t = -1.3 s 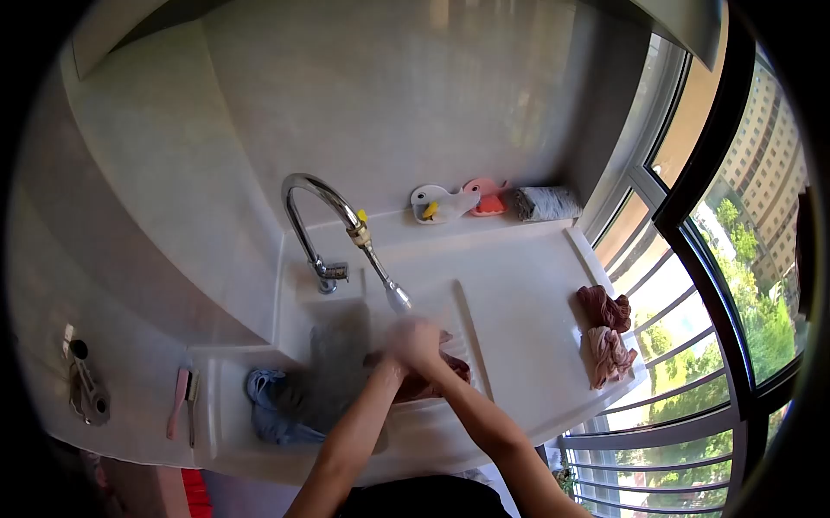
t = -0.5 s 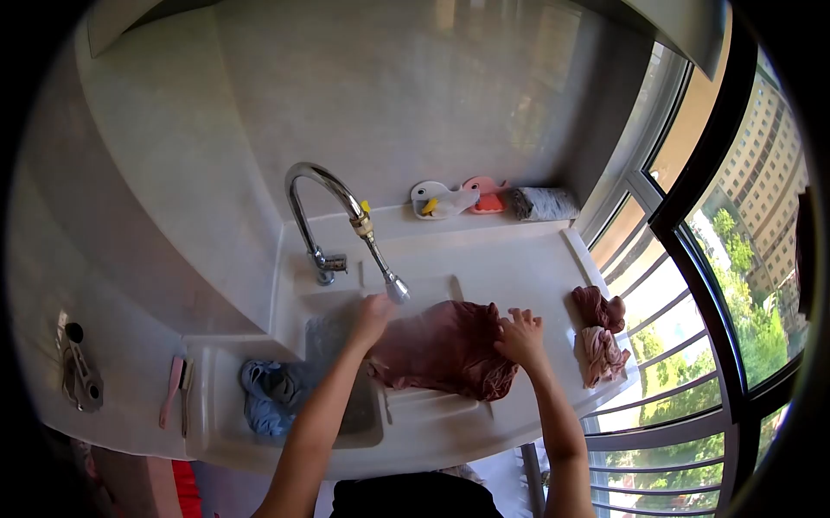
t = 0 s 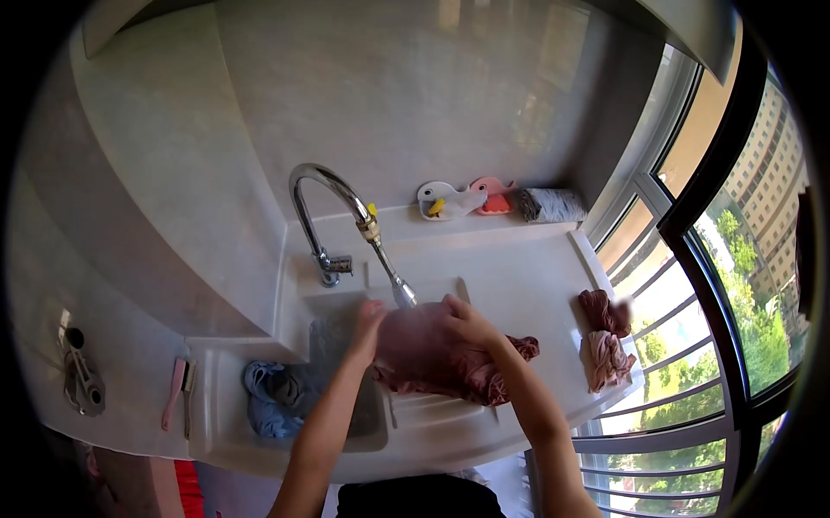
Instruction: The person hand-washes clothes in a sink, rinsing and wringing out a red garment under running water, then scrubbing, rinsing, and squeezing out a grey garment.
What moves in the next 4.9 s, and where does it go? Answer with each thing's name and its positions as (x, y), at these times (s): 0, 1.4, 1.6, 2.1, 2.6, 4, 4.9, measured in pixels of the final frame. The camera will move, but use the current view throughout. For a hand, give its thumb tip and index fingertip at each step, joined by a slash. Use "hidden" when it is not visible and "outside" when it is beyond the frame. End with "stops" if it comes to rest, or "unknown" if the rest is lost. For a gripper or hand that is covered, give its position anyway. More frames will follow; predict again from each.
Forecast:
dark red garment: (444, 359) (439, 360) (437, 356) (459, 359) (442, 364) (442, 384) (436, 374)
left hand: (384, 307)/(388, 307) (406, 311)/(414, 312) (393, 317)/(395, 311) (416, 310)/(429, 314) (412, 305)/(422, 312) (408, 365)/(408, 354) (414, 315)/(427, 317)
right hand: (437, 320)/(442, 313) (426, 326)/(426, 328) (439, 316)/(439, 313) (406, 324)/(415, 325) (422, 307)/(434, 305) (452, 360)/(450, 344) (393, 331)/(406, 318)

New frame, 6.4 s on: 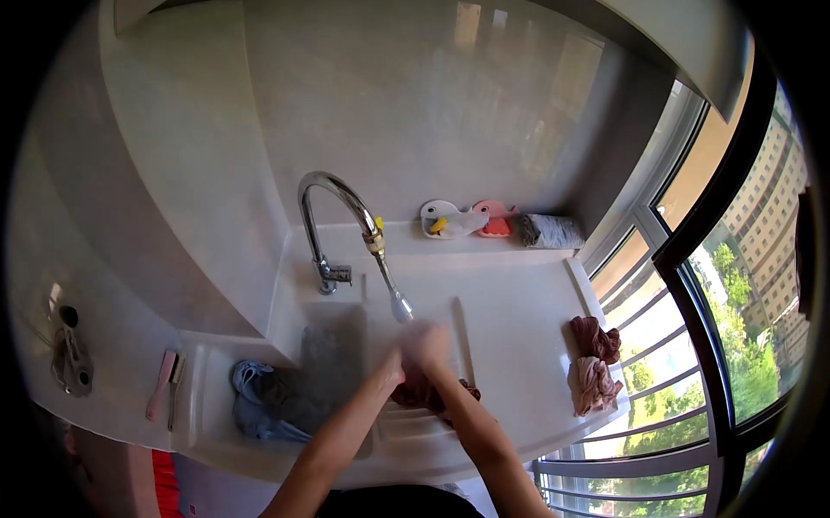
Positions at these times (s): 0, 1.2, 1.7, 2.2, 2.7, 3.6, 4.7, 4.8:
dark red garment: (420, 386) (417, 384) (418, 396) (420, 372) (443, 350) (402, 338) (384, 362) (376, 362)
left hand: (413, 335)/(421, 340) (392, 321)/(407, 319) (395, 330)/(407, 336) (402, 333)/(414, 335) (437, 341)/(441, 324) (357, 307)/(351, 305) (345, 357)/(381, 346) (338, 346)/(379, 338)
right hand: (405, 328)/(412, 331) (417, 336)/(413, 321) (392, 337)/(404, 331) (438, 304)/(446, 308) (503, 300)/(495, 297) (427, 313)/(423, 309) (386, 355)/(381, 341) (380, 355)/(375, 340)

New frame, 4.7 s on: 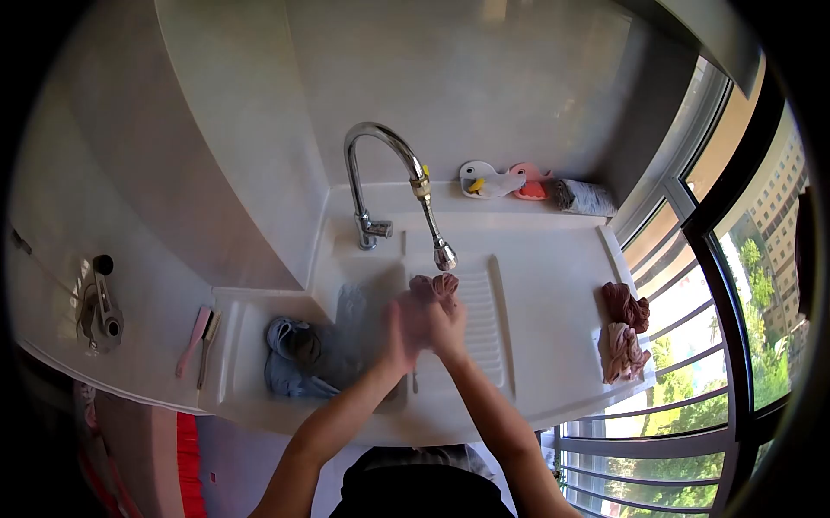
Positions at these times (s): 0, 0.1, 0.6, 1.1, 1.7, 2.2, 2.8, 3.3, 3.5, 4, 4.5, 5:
dark red garment: (425, 308) (417, 308) (401, 303) (397, 315) (398, 315) (393, 331) (387, 338) (396, 337) (431, 333) (648, 322) (639, 323) (631, 325)
left hand: (387, 303)/(421, 294) (381, 290)/(421, 286) (401, 280)/(429, 290) (393, 277)/(419, 289) (367, 295)/(401, 286) (413, 299)/(409, 313) (408, 323)/(403, 328) (403, 320)/(392, 330) (430, 296)/(450, 312) (640, 320)/(643, 304) (623, 326)/(627, 308) (404, 348)/(407, 343)
right hand: (428, 300)/(424, 286) (422, 299)/(418, 284) (394, 309)/(393, 297) (390, 312)/(387, 303) (398, 306)/(397, 291) (381, 358)/(377, 349) (363, 371)/(360, 362) (360, 377)/(361, 369) (445, 339)/(445, 324) (661, 335)/(671, 320) (655, 341)/(665, 338) (419, 357)/(420, 351)

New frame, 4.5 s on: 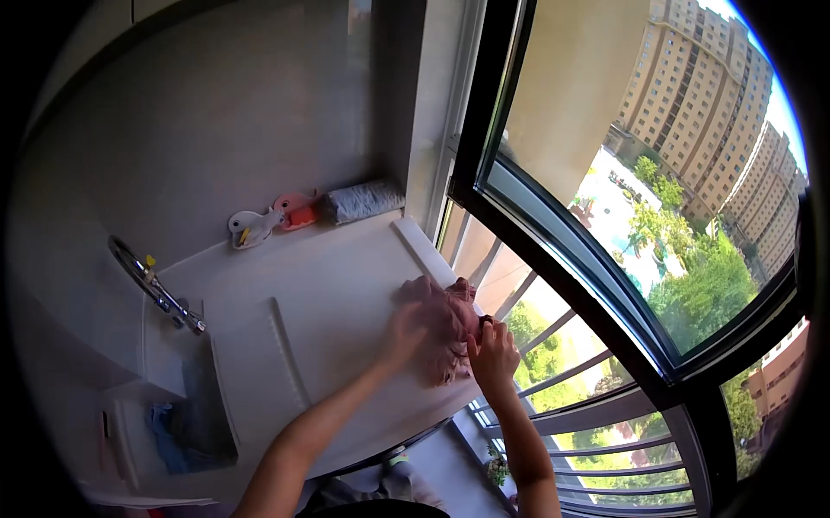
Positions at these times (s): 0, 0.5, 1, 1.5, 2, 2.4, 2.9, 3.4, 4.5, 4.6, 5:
grey garment: (163, 415) (163, 415) (192, 429) (133, 390) (174, 387) (189, 389) (192, 402) (166, 417) (194, 421) (199, 420) (203, 422)
left hand: (426, 330)/(424, 309) (214, 403)/(217, 399) (192, 418)/(192, 414) (131, 377)/(135, 359) (186, 411)/(189, 407) (184, 414)/(182, 404) (197, 417)/(200, 414) (148, 395)/(159, 396) (183, 400)/(192, 399) (191, 400)/(189, 387) (195, 402)/(194, 391)
right hand: (471, 338)/(487, 329) (219, 410)/(219, 404) (215, 442)/(218, 421) (150, 383)/(154, 376) (170, 363)/(188, 353) (203, 420)/(215, 415) (209, 413)/(210, 410) (200, 430)/(198, 408) (200, 392)/(202, 390) (202, 388)/(207, 379) (216, 393)/(220, 389)

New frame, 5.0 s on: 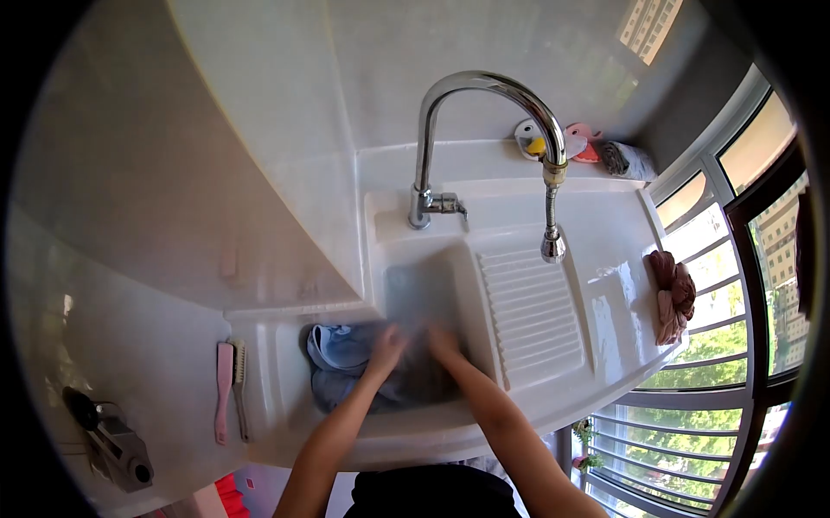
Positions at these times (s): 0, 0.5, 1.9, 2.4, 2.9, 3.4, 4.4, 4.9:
grey garment: (418, 365) (410, 359) (404, 354) (409, 370) (412, 363) (403, 376) (413, 351) (412, 339)
left hand: (405, 338)/(397, 322) (410, 318)/(420, 321) (365, 340)/(376, 339) (394, 352)/(387, 329) (385, 352)/(382, 335) (394, 375)/(395, 362) (398, 306)/(408, 310) (391, 317)/(394, 317)
right hand: (426, 324)/(426, 319) (397, 323)/(410, 327) (420, 301)/(428, 290) (437, 354)/(443, 345) (441, 358)/(440, 349) (415, 361)/(407, 353) (417, 317)/(422, 314) (418, 293)/(427, 289)

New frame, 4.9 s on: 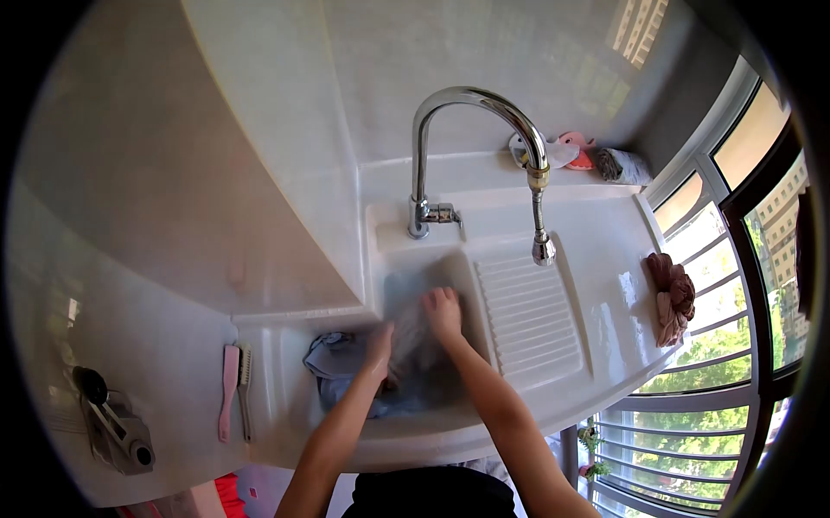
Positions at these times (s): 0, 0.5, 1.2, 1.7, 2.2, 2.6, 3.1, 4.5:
grey garment: (412, 344) (406, 363) (416, 353) (402, 372) (409, 381) (402, 371) (426, 376) (417, 364)
left hand: (392, 324)/(395, 324) (404, 341)/(402, 342) (394, 326)/(407, 328) (354, 328)/(375, 324) (373, 315)/(401, 311) (390, 332)/(398, 326) (421, 336)/(417, 326) (393, 325)/(401, 327)
right hand: (418, 300)/(427, 297) (413, 346)/(416, 331) (431, 310)/(442, 309) (427, 332)/(425, 324) (408, 348)/(405, 337) (480, 230)/(481, 229) (520, 264)/(551, 250) (431, 306)/(439, 303)

